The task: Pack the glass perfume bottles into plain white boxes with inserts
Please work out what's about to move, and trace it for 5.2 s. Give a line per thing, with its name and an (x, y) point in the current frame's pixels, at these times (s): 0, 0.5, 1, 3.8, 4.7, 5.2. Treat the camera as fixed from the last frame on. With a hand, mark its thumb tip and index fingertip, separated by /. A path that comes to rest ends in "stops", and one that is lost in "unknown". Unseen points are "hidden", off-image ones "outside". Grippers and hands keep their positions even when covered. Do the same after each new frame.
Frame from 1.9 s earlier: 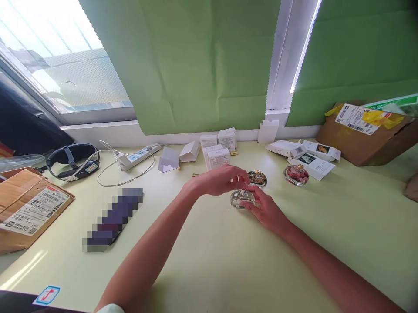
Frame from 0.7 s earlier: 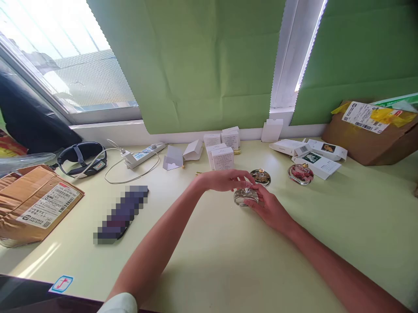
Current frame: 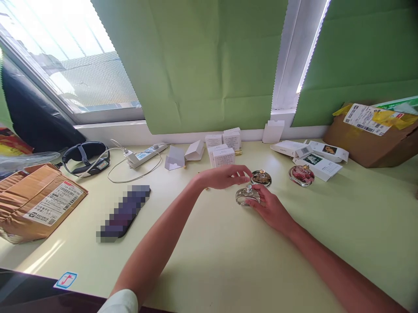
clear round glass perfume bottle: (248, 197) (247, 197) (248, 198) hidden (319, 158) (270, 175)
silver perfume cap: hidden (225, 182) (248, 185) hidden (347, 122) (268, 151)
white printed perfume box: (320, 166) (320, 166) (320, 166) (368, 227) (264, 195) (281, 209)
left hand: (249, 179)/(251, 178) (226, 187)/(228, 180) (250, 189)/(255, 185) (361, 220)/(351, 189) (255, 211)/(267, 182) (264, 213)/(265, 181)

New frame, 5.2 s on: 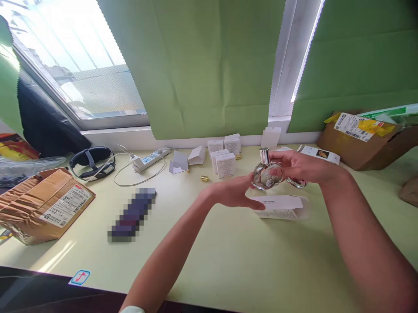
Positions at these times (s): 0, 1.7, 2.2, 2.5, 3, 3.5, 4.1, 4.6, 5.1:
clear round glass perfume bottle: (267, 177) (251, 173) (316, 155) (333, 177) (326, 177) stops
silver perfume cap: (265, 156) (250, 157) (326, 141) (339, 168) stops
white printed perfume box: (278, 207) (249, 194) (228, 220) (228, 214) stops
plain white cardboard insert: (270, 137) (270, 137) (270, 137) (270, 137) (270, 137) (265, 135) (248, 167) (255, 176) (257, 182)
left hand: (262, 211)/(263, 183) (247, 193)/(242, 175) (232, 209)/(231, 198) (227, 196)/(229, 184) (222, 175)/(221, 174) (236, 193)/(236, 184) (256, 170)/(240, 140) (255, 184)/(249, 145) (252, 189)/(248, 145)
right hand: (272, 175)/(258, 166) (253, 172)/(252, 164) (320, 156)/(320, 151) (330, 174)/(339, 174) (316, 140)/(320, 133) (270, 127)/(271, 125) (288, 126)/(280, 121) (256, 169)/(246, 142) (261, 165)/(244, 145)

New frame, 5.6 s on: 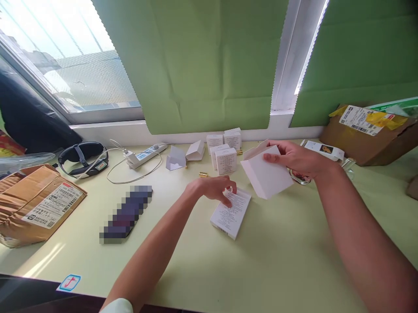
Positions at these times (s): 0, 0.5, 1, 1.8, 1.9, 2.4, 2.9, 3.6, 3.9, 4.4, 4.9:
white printed perfume box: (231, 212) (244, 192) (248, 187) (243, 184) stops
plain white cardboard insert: (268, 171) (269, 170) (258, 153) (247, 157) (247, 157) (242, 157) (243, 162) (239, 158) (238, 161) (237, 161) (235, 158)
left hand: (233, 208)/(235, 194) (238, 188)/(235, 181) (245, 179)/(243, 178) (240, 178)/(241, 176) (239, 179)/(242, 175) (239, 180)/(243, 174) (239, 179)/(245, 172) (237, 174)/(243, 165) (236, 174)/(243, 165) (234, 174)/(240, 165) (230, 172)/(236, 162)
right hand: (263, 158)/(257, 152) (267, 163)/(265, 156) (261, 148)/(263, 140) (248, 159)/(248, 156) (248, 157)/(251, 155) (245, 155)/(249, 151) (253, 166)/(246, 154) (247, 158)/(240, 149) (251, 165)/(243, 151) (250, 166)/(239, 154) (247, 163)/(241, 152)

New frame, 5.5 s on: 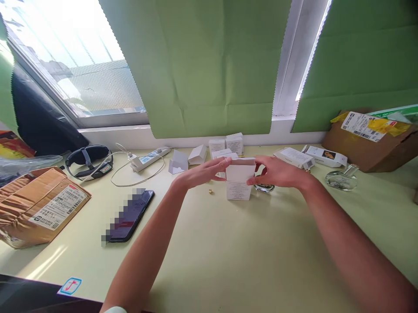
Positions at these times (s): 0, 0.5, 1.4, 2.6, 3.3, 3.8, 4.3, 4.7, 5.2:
white printed perfume box: (239, 189) (246, 187) (248, 191) (244, 182) (243, 184) (242, 184) (243, 188) stops
plain white cardboard insert: (240, 170) (244, 166) (247, 176) hidden hidden hidden hidden hidden hidden
left hand: (230, 163)/(238, 162) (237, 167)/(242, 168) (241, 181)/(248, 172) (237, 189)/(251, 175) (239, 187)/(249, 175) (238, 184)/(248, 173) (237, 179)/(245, 167) (238, 179)/(244, 169) unknown
right hand: (249, 182)/(245, 169) (250, 170)/(247, 165) (248, 169)/(253, 178) (250, 177)/(257, 181) (243, 180)/(241, 182) (238, 177)/(245, 181) (245, 172)/(244, 169) (243, 177)/(244, 161) (244, 182)/(236, 164)

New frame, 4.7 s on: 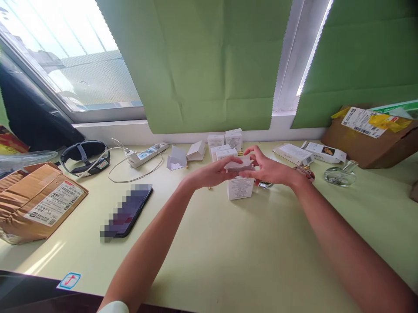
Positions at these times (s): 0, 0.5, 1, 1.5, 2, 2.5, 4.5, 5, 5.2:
white printed perfume box: (240, 185) (240, 186) (240, 186) (239, 177) (251, 203) (254, 210) (248, 197) (252, 187) (252, 189)
right hand: (241, 173)/(243, 156) (243, 178)/(234, 160) (244, 178)/(236, 158) (238, 194)/(230, 177) (243, 214)/(241, 203) (244, 219)/(242, 207) (245, 209)/(242, 200) (268, 197)/(241, 194) (269, 189)/(243, 195)

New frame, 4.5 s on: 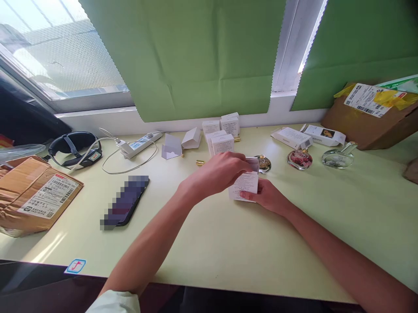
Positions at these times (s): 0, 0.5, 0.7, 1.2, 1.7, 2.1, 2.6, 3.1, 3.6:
white printed perfume box: (244, 183) (247, 173) (247, 175) (240, 173) (249, 176) (250, 174) (250, 175) (250, 177) (252, 173)
right hand: (241, 194)/(238, 186) (263, 182)/(237, 180) (265, 174)/(238, 181) (262, 172)/(236, 184) (261, 170)/(239, 180) (263, 169)/(242, 180) (262, 170)/(242, 181) (252, 185)/(242, 180) (248, 190)/(246, 185)

